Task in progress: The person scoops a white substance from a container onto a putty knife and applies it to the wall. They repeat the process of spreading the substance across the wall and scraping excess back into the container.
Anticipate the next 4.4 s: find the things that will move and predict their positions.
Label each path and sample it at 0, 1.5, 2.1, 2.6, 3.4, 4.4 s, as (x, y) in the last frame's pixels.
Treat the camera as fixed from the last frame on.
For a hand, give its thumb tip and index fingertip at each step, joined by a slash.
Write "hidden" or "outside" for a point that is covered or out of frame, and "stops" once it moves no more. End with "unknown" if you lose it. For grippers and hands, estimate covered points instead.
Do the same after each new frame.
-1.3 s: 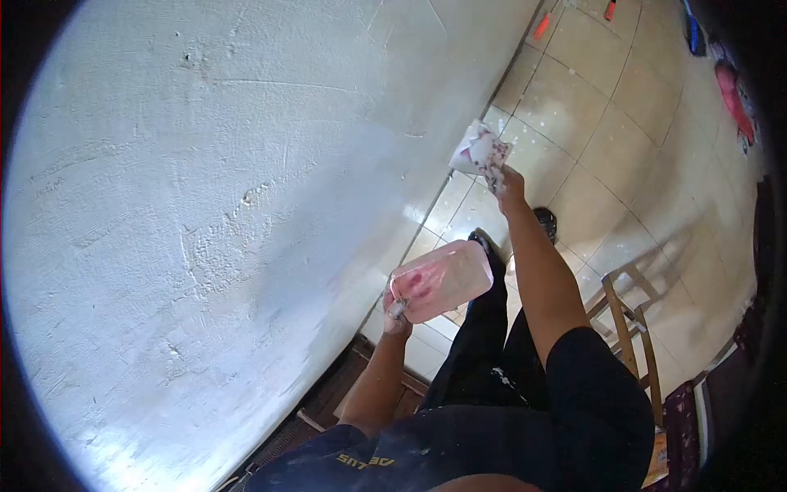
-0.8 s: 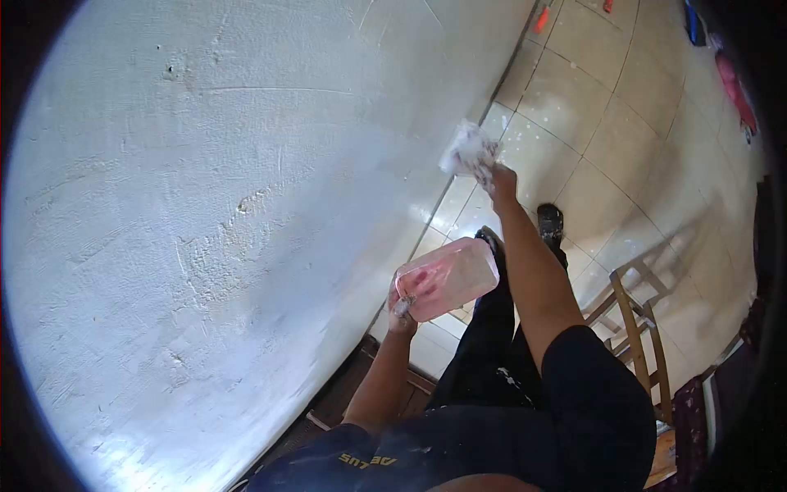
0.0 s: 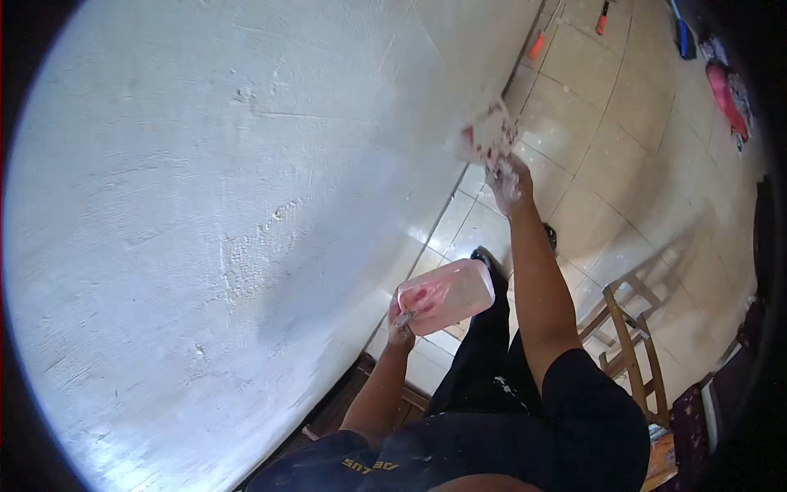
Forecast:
pink plastic container: (445, 296) (450, 293) (448, 292) (439, 271) (445, 222) (447, 219)
wide red putty knife: (489, 137) (479, 64) (478, 126) (494, 189) (529, 284) (514, 269)
left hand: (414, 310)/(411, 285) (412, 310)/(412, 286) (408, 308)/(413, 286) (396, 298)/(399, 273) (406, 244)/(398, 216) (403, 243)/(423, 224)
right hand: (506, 156)/(493, 146) (517, 80)/(495, 73) (494, 144)/(486, 144) (518, 202)/(507, 191) (540, 290)/(530, 283) (532, 276)/(530, 265)

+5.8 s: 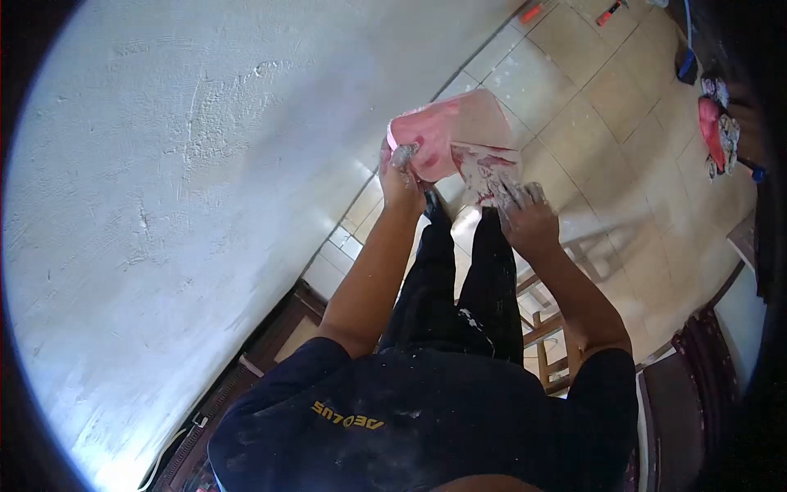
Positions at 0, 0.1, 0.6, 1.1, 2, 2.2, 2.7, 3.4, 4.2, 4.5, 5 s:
pink plastic container: (448, 133) (449, 135) (440, 137) (434, 124) (444, 136) (438, 130) (446, 142) (462, 151) (438, 146) (447, 146) (452, 140)
wide red putty knife: (488, 172) (496, 184) (521, 131) (500, 206) (500, 207) (528, 214) (526, 165) (493, 197) (493, 151) (546, 152) (570, 102)
left hand: (414, 146)/(404, 127) (415, 148)/(410, 129) (402, 156)/(400, 131) (394, 147)/(396, 126) (411, 156)/(401, 129) (404, 156)/(392, 126) (411, 163)/(398, 125) (446, 160)/(425, 129) (401, 158)/(394, 136) (407, 159)/(398, 136) (414, 151)/(406, 130)
right hand: (503, 208)/(501, 188) (510, 220)/(510, 203) (542, 157)/(533, 154) (521, 212)/(514, 212) (510, 212)/(510, 216) (528, 222)/(519, 239) (553, 163)/(556, 160) (506, 181)/(511, 192) (520, 180)/(513, 189) (544, 176)/(534, 156) (567, 137)/(554, 123)

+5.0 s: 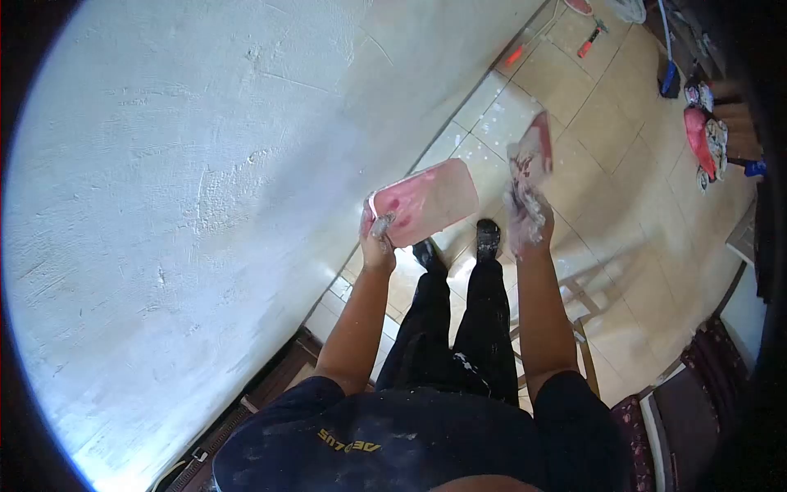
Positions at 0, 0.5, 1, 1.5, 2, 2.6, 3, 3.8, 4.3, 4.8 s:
pink plastic container: (424, 203) (424, 193) (417, 208) (409, 206) (410, 192) (413, 175) (428, 151) (423, 171) (412, 190) (412, 199)
wide red putty knife: (532, 155) (491, 117) (429, 40) (520, 91) (539, 133) (519, 109) (508, 184) (456, 33) (466, 39) (463, 54)
left hand: (389, 216)/(384, 195) (390, 210)/(381, 186) (382, 228)/(377, 206) (366, 220)/(368, 198) (366, 211)/(366, 187) (371, 201)/(369, 177) (384, 174)/(381, 153) (386, 193)/(384, 173) (376, 211)/(373, 192) (374, 215)/(374, 196)
right hand: (530, 190)/(519, 177) (516, 136)/(529, 128) (461, 50)/(455, 48) (520, 99)/(509, 91) (550, 106)/(522, 104) (514, 79)/(491, 89) (507, 156)/(480, 151) (489, 48)/(471, 35) (488, 57)/(472, 45) (491, 70)/(473, 60)

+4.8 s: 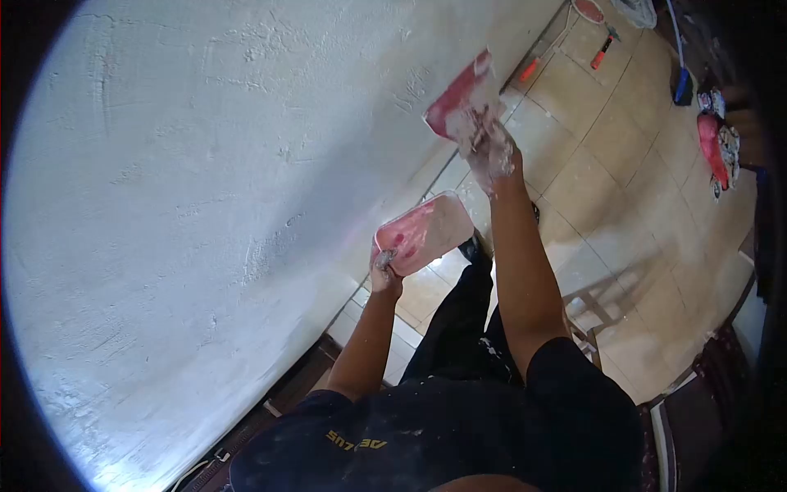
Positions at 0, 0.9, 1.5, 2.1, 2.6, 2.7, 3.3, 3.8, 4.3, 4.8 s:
wide red putty knife: (467, 103) (469, 125) (472, 108) (454, 106) (451, 157) (446, 143) (481, 158) (476, 85) (472, 73) (456, 111)
right hand: (494, 120)/(478, 108) (491, 129)/(484, 122) (493, 119)/(481, 111) (484, 123)/(470, 112) (470, 158)/(463, 155) (467, 151)/(460, 146) (496, 168)/(486, 165) (502, 97)/(482, 86) (495, 87)/(479, 78) (483, 115)/(470, 114)

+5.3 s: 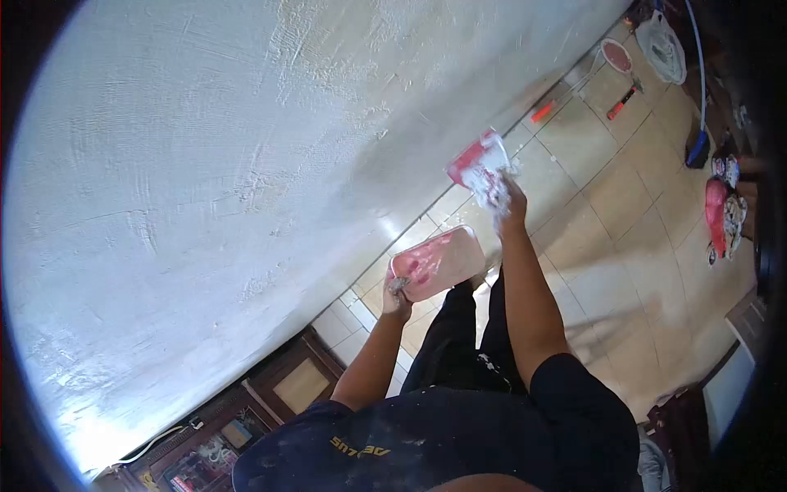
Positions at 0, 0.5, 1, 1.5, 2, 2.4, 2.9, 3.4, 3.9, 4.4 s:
pink plastic container: (438, 263) (438, 269) (435, 290) (426, 297) (426, 296) (427, 296) (458, 274) (552, 209) (478, 250) (475, 302)
wide red putty knife: (482, 164) (500, 176) (494, 140) (490, 94) (501, 68) (507, 66) (559, 162) (607, 180) (642, 191) (581, 192)
left hand: (404, 277)/(406, 256) (402, 293)/(404, 265) (401, 313)/(401, 284) (394, 321)/(396, 295) (395, 323)/(395, 297) (392, 321)/(392, 293) (426, 313)/(424, 283) (520, 276)/(493, 213) (463, 311)/(429, 281) (459, 353)/(426, 332)
right hand: (498, 176)/(493, 169) (530, 182)/(507, 174) (516, 145)/(506, 144) (509, 106)/(498, 103) (530, 91)/(515, 78) (542, 92)/(522, 80) (575, 175)/(562, 176) (636, 175)/(628, 178) (662, 195)/(652, 214) (609, 171)/(591, 178)

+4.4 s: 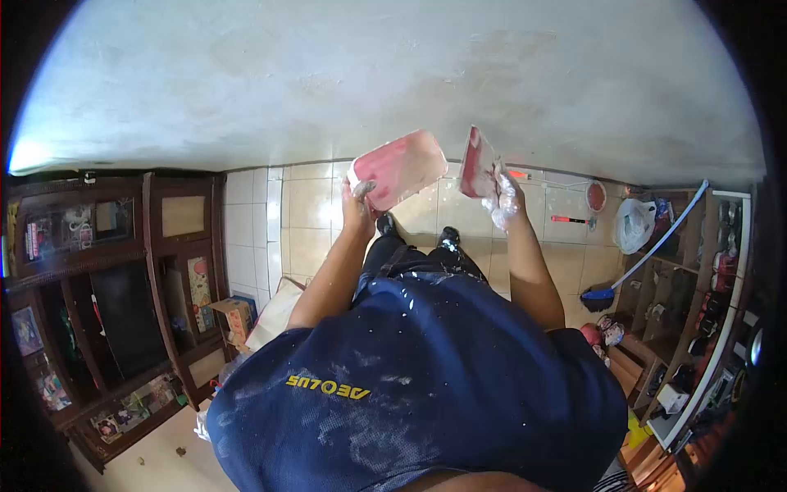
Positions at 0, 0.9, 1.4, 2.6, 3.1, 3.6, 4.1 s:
pink plastic container: (398, 170) (348, 174) (331, 163) (346, 157) (360, 148) stops
wide red putty knife: (480, 166) (465, 175) (379, 184) (377, 169) (416, 175) (435, 174) (438, 164)
left hand: (373, 185)/(363, 169) (322, 182)/(322, 165) (303, 162)/(310, 135) (327, 151)/(334, 139) (333, 144)/(343, 136) stops
right hand: (498, 168)/(489, 166) (466, 188)/(463, 182) (396, 179)/(409, 166) (391, 175)/(392, 178) (423, 203)/(434, 184) (445, 199)/(446, 191) (450, 190)/(452, 186)

